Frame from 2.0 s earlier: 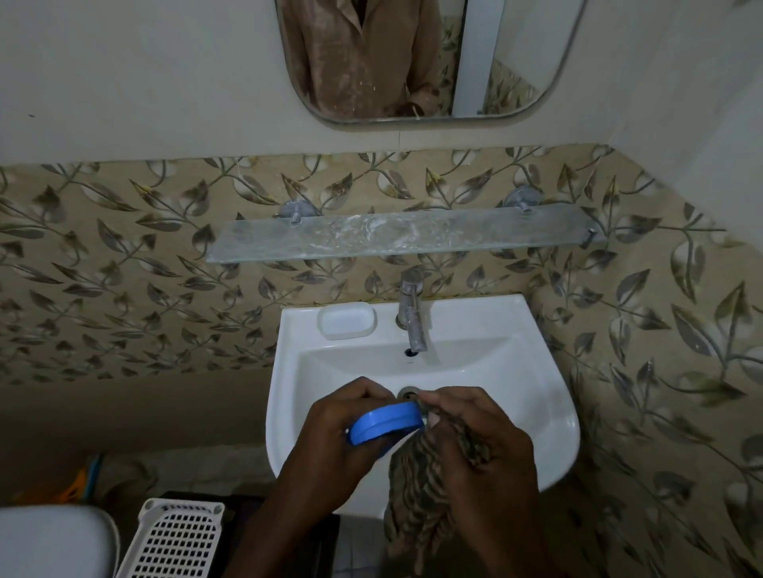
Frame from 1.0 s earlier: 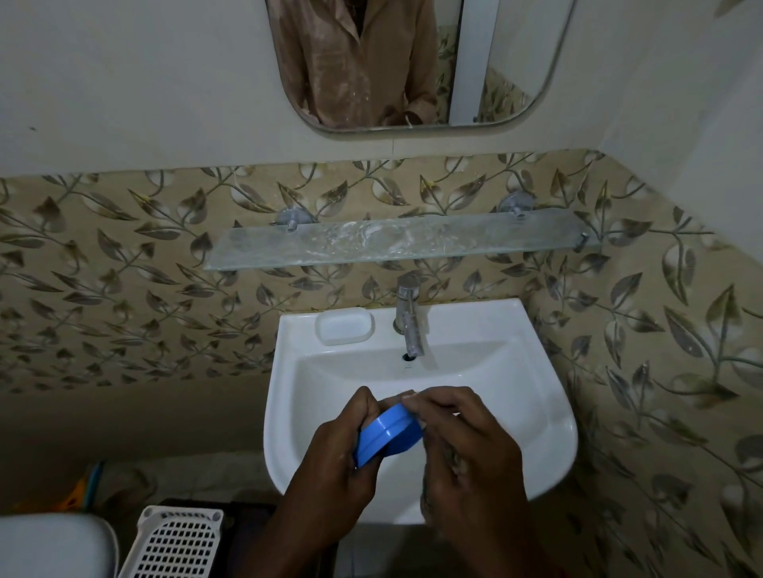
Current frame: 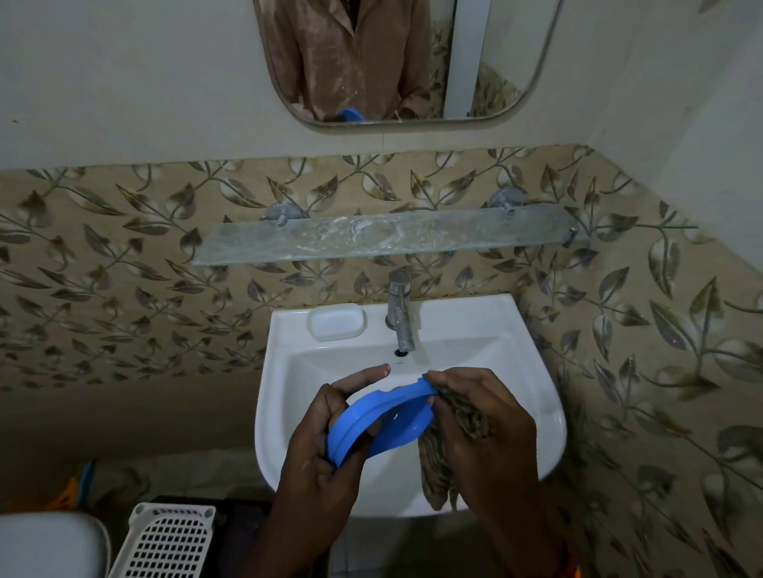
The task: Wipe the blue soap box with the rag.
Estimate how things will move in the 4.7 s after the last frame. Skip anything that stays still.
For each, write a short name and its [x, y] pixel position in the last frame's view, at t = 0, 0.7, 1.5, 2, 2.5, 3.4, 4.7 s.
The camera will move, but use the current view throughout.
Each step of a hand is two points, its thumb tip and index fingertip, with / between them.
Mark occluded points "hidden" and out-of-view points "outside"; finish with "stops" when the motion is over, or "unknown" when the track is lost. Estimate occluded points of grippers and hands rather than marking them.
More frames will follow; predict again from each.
blue slotted soap box: [381, 421] [386, 413] [396, 416] [394, 419] [396, 418] [390, 433] [393, 443]
brown striped rag: [446, 443] [406, 483] [439, 448] [440, 437] [441, 427] [443, 462] [447, 485]
left hand: [376, 414]/[377, 406] [394, 436]/[412, 427] [387, 446]/[386, 364] [383, 449]/[386, 366] [387, 452]/[384, 365] [383, 457]/[397, 375] [421, 463]/[413, 373]
right hand: [432, 391]/[434, 376] [408, 444]/[389, 417] [449, 409]/[427, 382] unknown

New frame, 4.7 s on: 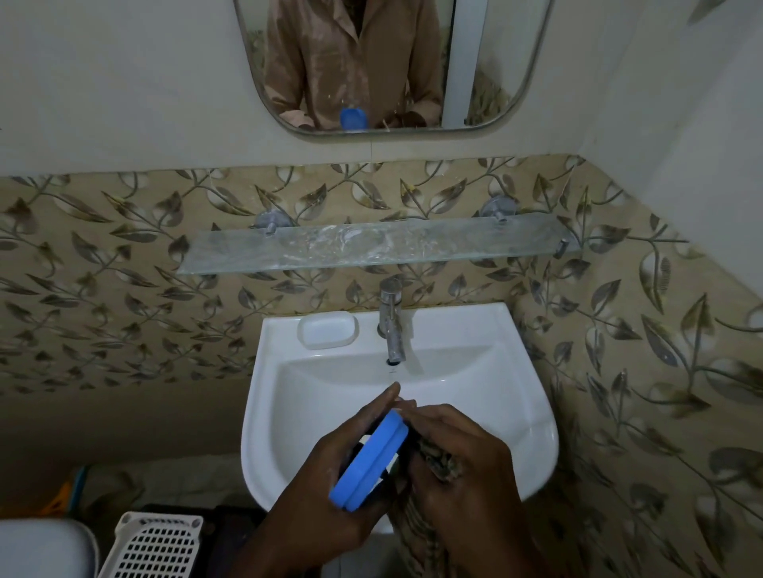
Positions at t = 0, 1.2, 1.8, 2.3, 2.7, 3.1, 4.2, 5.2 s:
blue slotted soap box: [370, 460] [382, 452] [373, 448] [360, 452] [356, 462] [359, 447] [355, 397] [346, 407]
brown striped rag: [422, 507] [456, 486] [423, 475] [413, 490] [405, 503] [397, 517] hidden [398, 516]
left hand: [399, 481]/[392, 388] [360, 384]/[409, 391] [348, 378]/[396, 398] [344, 369]/[388, 396] [352, 376]/[391, 413] [358, 368]/[395, 394] [342, 330]/[381, 358] [324, 337]/[375, 358]
right hand: [400, 445]/[395, 410] [432, 419]/[440, 389] [372, 411]/[366, 390] [375, 446]/[362, 422] [380, 466]/[362, 437] [362, 469]/[343, 440] [327, 470]/[314, 461] [372, 436]/[360, 423]

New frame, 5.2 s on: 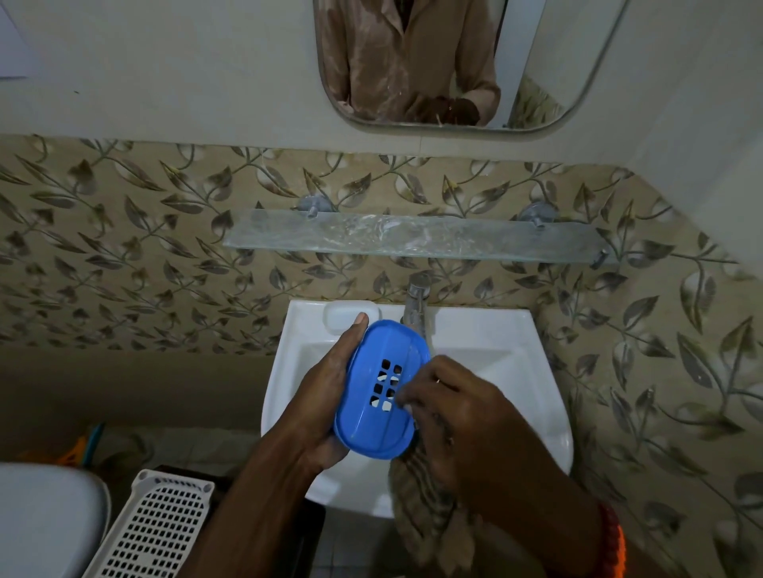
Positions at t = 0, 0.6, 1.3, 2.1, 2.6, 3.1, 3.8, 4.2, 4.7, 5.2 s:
blue slotted soap box: [383, 389] [393, 408] [392, 405] [393, 400] [386, 408] [385, 406] [380, 412] [381, 419] [389, 426] [387, 415]
brown striped rag: [429, 495] [438, 463] [430, 469] [437, 411] [432, 379] [432, 437] [431, 464] [423, 439] [434, 466] [426, 436]
left hand: [370, 318]/[412, 346] [365, 350]/[414, 360] [367, 353]/[414, 365] [381, 344]/[413, 340] [382, 335]/[416, 362] [374, 328]/[411, 350] [369, 330]/[407, 352] [376, 336]/[411, 360] [380, 346]/[415, 358] [368, 335]/[408, 360]
right hand: [408, 418]/[398, 403] [426, 358]/[427, 350] [421, 354]/[421, 342] [428, 355]/[434, 356] [419, 351]/[415, 356] [421, 360]/[421, 354] [413, 358]/[415, 362] [402, 358]/[398, 356] [415, 361]/[419, 360] [404, 356]/[406, 351]

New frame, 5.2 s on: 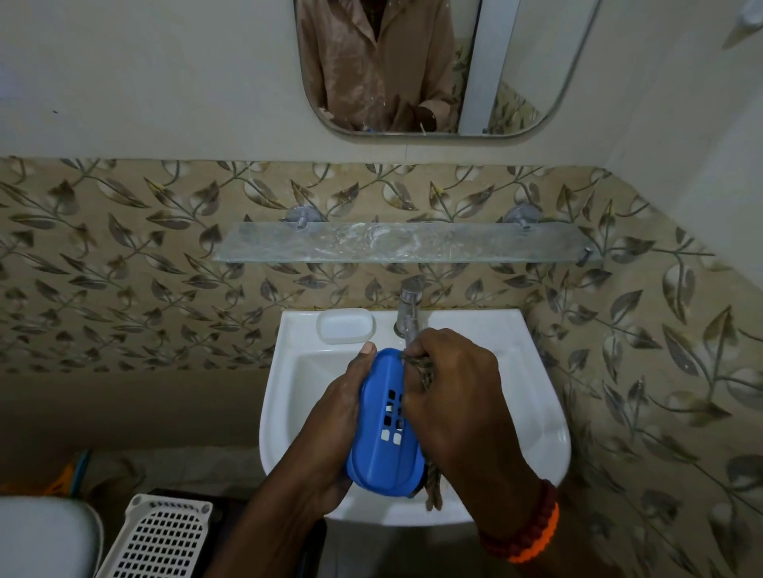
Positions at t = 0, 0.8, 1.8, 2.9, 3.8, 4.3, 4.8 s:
blue slotted soap box: [389, 422] [373, 415] [364, 376] [361, 374] [374, 402] [376, 415] [375, 405]
brown striped rag: [429, 441] [376, 448] [382, 466] [381, 450] [421, 461] [416, 422] [422, 459]
left hand: [366, 344]/[407, 366] [356, 343]/[398, 371] [320, 319]/[369, 329] [320, 304]/[366, 310] [337, 334]/[382, 328] [356, 337]/[399, 361] [345, 330]/[391, 350]
right hand: [402, 362]/[404, 357] [350, 443]/[342, 418] [352, 438]/[376, 430] [361, 426]/[369, 429] [407, 362]/[432, 368] [400, 345]/[410, 360] [398, 353]/[418, 359]

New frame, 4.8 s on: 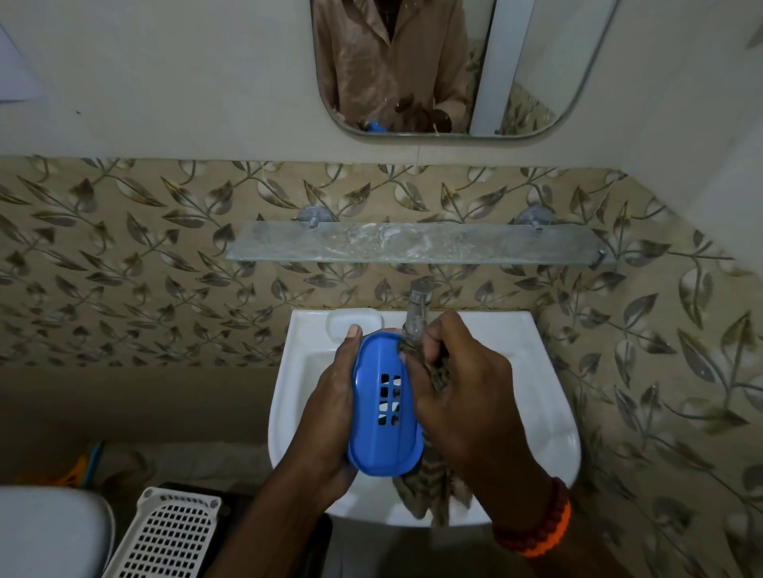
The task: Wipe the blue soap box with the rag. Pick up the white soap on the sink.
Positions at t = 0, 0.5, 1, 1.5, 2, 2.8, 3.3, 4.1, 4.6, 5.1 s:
blue slotted soap box: [385, 404] [379, 390] [375, 400] [376, 397] [362, 388] [374, 399] [344, 409] [324, 363] [319, 360] [312, 389]
brown striped rag: [432, 459] [405, 470] [384, 426] [416, 475] [399, 504] [463, 462] [435, 423] [327, 377] [344, 393] [335, 442]
left hand: [356, 329]/[401, 349] [352, 317]/[398, 338] [352, 328]/[393, 349] [351, 328]/[397, 349] [333, 328]/[380, 349] [344, 391]/[392, 414] [340, 373]/[358, 341] [300, 326]/[322, 312] [295, 326]/[317, 310] [287, 354]/[301, 332]
right hand: [408, 353]/[428, 359] [385, 386]/[391, 374] [355, 413]/[367, 409] [398, 376]/[411, 376] [357, 451]/[377, 426] [409, 381]/[418, 380] [368, 373]/[381, 383] [313, 378]/[309, 355] [317, 400]/[312, 388] [329, 384]/[333, 371]

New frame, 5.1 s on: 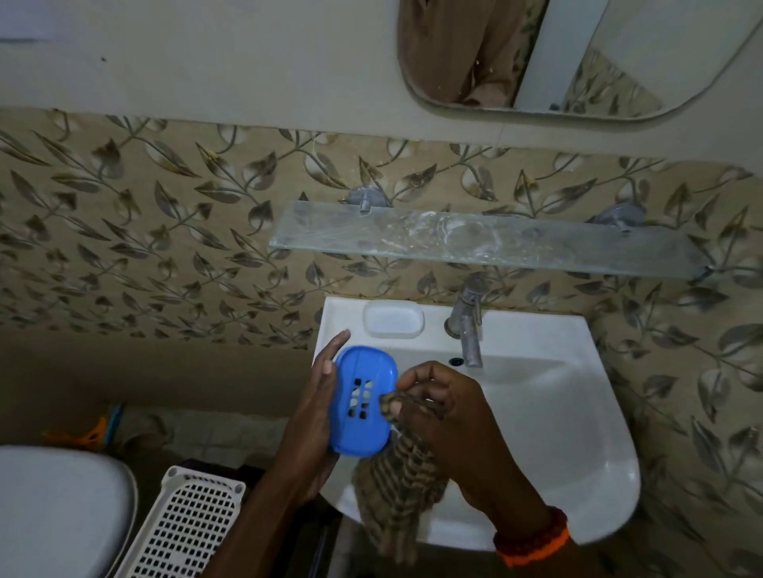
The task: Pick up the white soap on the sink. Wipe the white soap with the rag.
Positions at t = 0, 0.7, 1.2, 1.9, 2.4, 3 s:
blue slotted soap box: [362, 400] [349, 438] [370, 442] [402, 468] [404, 451] [412, 399]
brown striped rag: [399, 477] [419, 386] [444, 435] [473, 455] [424, 515] [406, 504]
white soap tray: [393, 318] [393, 318] [377, 383] [391, 432] [390, 427] [384, 410]
left hand: [335, 359]/[351, 334] [340, 422]/[363, 415] [339, 366]/[375, 380] [383, 375]/[406, 392] [389, 386]/[412, 381] [371, 376]/[401, 366]
right hand: [390, 406]/[396, 391] [411, 321]/[421, 326] [414, 364]/[440, 376] [441, 403]/[438, 384] [399, 472]/[386, 443] [397, 472]/[385, 446]

